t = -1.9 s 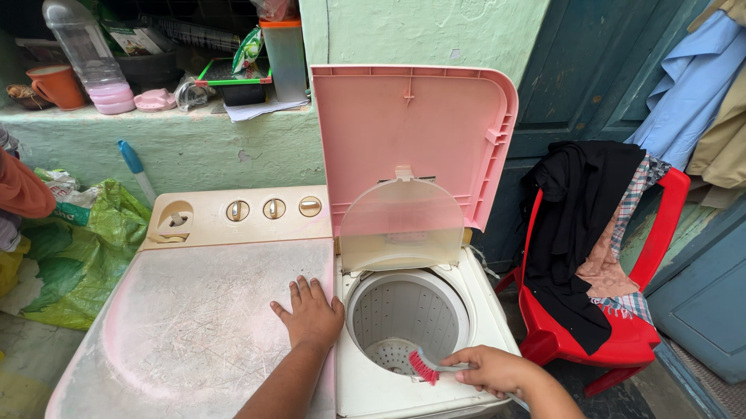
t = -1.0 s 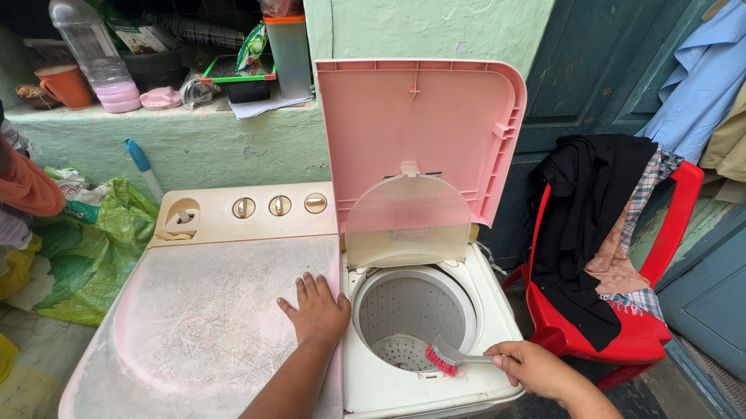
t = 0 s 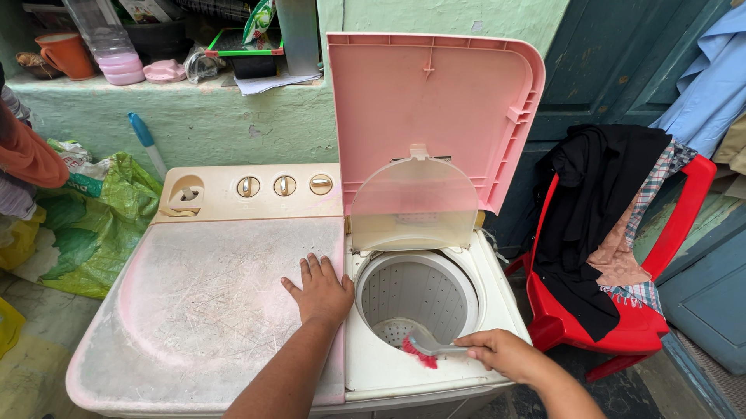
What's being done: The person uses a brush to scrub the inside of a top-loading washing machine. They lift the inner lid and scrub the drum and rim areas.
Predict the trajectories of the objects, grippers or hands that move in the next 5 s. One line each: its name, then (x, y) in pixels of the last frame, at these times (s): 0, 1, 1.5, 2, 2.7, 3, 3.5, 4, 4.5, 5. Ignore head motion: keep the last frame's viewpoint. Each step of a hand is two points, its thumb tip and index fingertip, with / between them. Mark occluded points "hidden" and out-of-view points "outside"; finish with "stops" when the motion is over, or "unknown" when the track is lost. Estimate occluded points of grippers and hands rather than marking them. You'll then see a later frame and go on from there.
grey scrub brush with red bristles: (443, 349) (453, 344) (454, 343) (430, 349) (456, 349) (444, 348) (446, 347) (441, 347) (473, 335) (457, 343)
right hand: (469, 351)/(457, 342) (477, 350)/(464, 342) (479, 356)/(466, 344) (461, 355)/(447, 345) (480, 352)/(468, 344) (472, 350)/(469, 345) (475, 353)/(469, 353) (467, 347)/(462, 342) (503, 339)/(493, 336) (489, 340)/(480, 341)

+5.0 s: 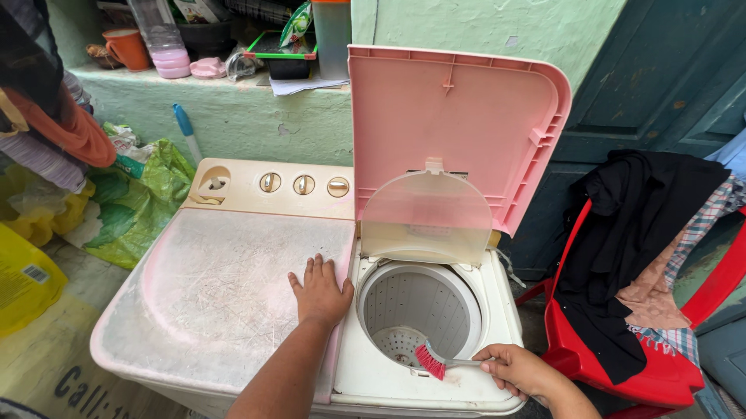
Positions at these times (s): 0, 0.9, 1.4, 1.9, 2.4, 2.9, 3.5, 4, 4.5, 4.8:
grey scrub brush with red bristles: (451, 363) (448, 363) (457, 362) (460, 358) (400, 342) (378, 315) (379, 312) (400, 340) (380, 310) (384, 319)
left hand: (346, 282)/(328, 260) (352, 275)/(319, 258) (351, 270)/(319, 255) stops
right hand: (484, 365)/(475, 365) (474, 370)/(467, 369) (491, 367)/(483, 374) (485, 361)/(476, 363) (416, 344)/(411, 343) (390, 316)/(384, 315) (395, 315)/(387, 313) (418, 334)/(407, 337) (395, 311)/(385, 310) (402, 317)/(391, 316)

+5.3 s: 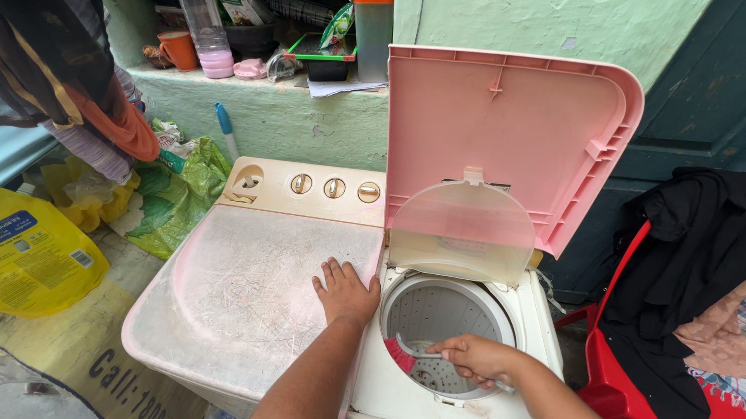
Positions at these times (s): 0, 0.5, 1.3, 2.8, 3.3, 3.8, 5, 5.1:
grey scrub brush with red bristles: (421, 355) (414, 351) (416, 348) (407, 319) (418, 350) (405, 314) (418, 285) (407, 290)
right hand: (445, 352)/(429, 352) (437, 352)/(423, 348) (437, 348)/(424, 346) (418, 323)/(411, 321) (433, 350)/(424, 352) (415, 319)/(409, 318) (428, 284)/(417, 279) (414, 289)/(405, 284)

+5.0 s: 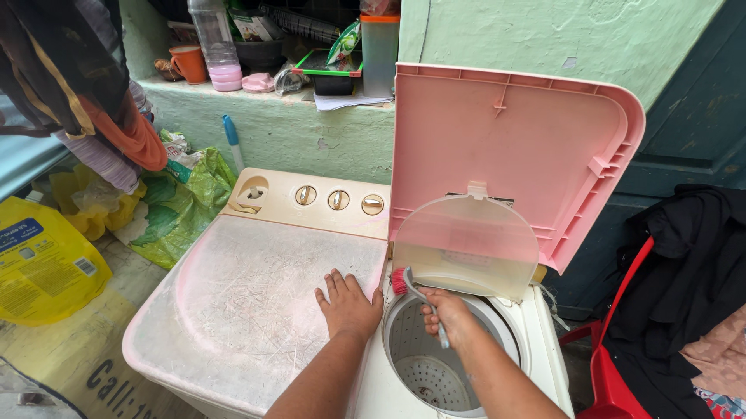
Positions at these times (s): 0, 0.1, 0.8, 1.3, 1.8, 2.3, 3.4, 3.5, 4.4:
grey scrub brush with red bristles: (422, 298) (411, 302) (420, 324) (426, 322) (420, 308) (417, 310) (434, 313) stops
right hand: (431, 297)/(420, 292) (418, 302)/(408, 297) (436, 314)/(423, 316) (439, 313)/(428, 316) (430, 302)/(418, 304) (423, 300)/(417, 304) (439, 311)/(436, 311) (435, 310)/(431, 310) (436, 317)/(431, 312)

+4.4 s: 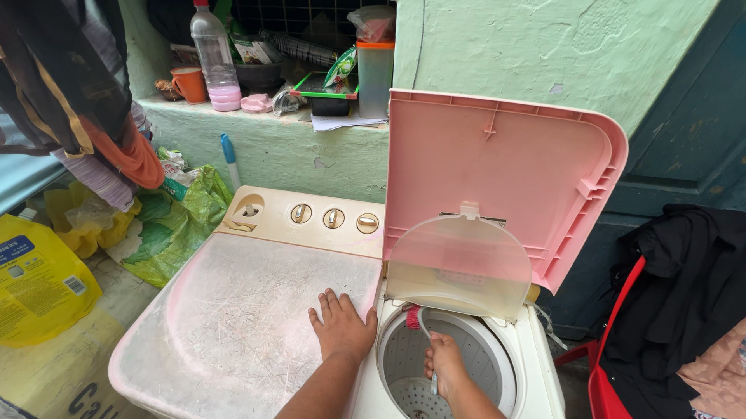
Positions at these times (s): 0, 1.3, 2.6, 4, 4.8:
grey scrub brush with red bristles: (425, 332) (440, 337) (423, 328) stops
right hand: (431, 337)/(427, 332) (445, 342)/(437, 353) (430, 338)/(428, 340) (418, 334)/(413, 338) (424, 332)/(420, 331)

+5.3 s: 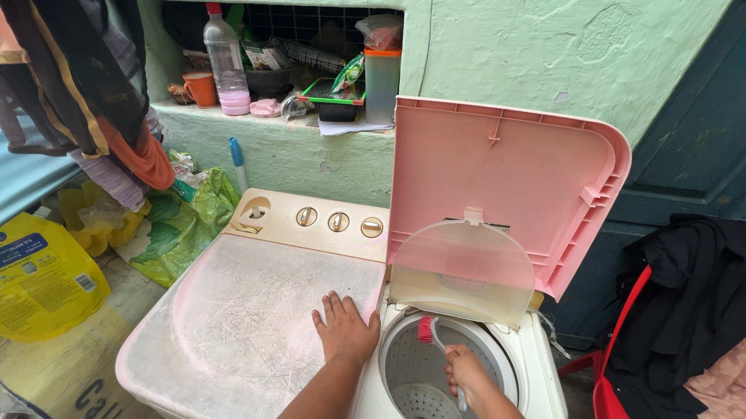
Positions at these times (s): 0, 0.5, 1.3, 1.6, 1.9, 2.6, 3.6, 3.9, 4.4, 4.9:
grey scrub brush with red bristles: (439, 345) (420, 333) (408, 325) (399, 350) (410, 369) (430, 345) (456, 335) (469, 338) (496, 351) (507, 360)
right hand: (448, 350)/(444, 350) (424, 338)/(420, 334) (410, 330)/(407, 328) (407, 356)/(401, 356) (422, 373)/(413, 374) (436, 351)/(430, 347) (468, 357)/(457, 338) (474, 359)/(464, 342) (507, 370)/(501, 366) (524, 379)/(512, 372)

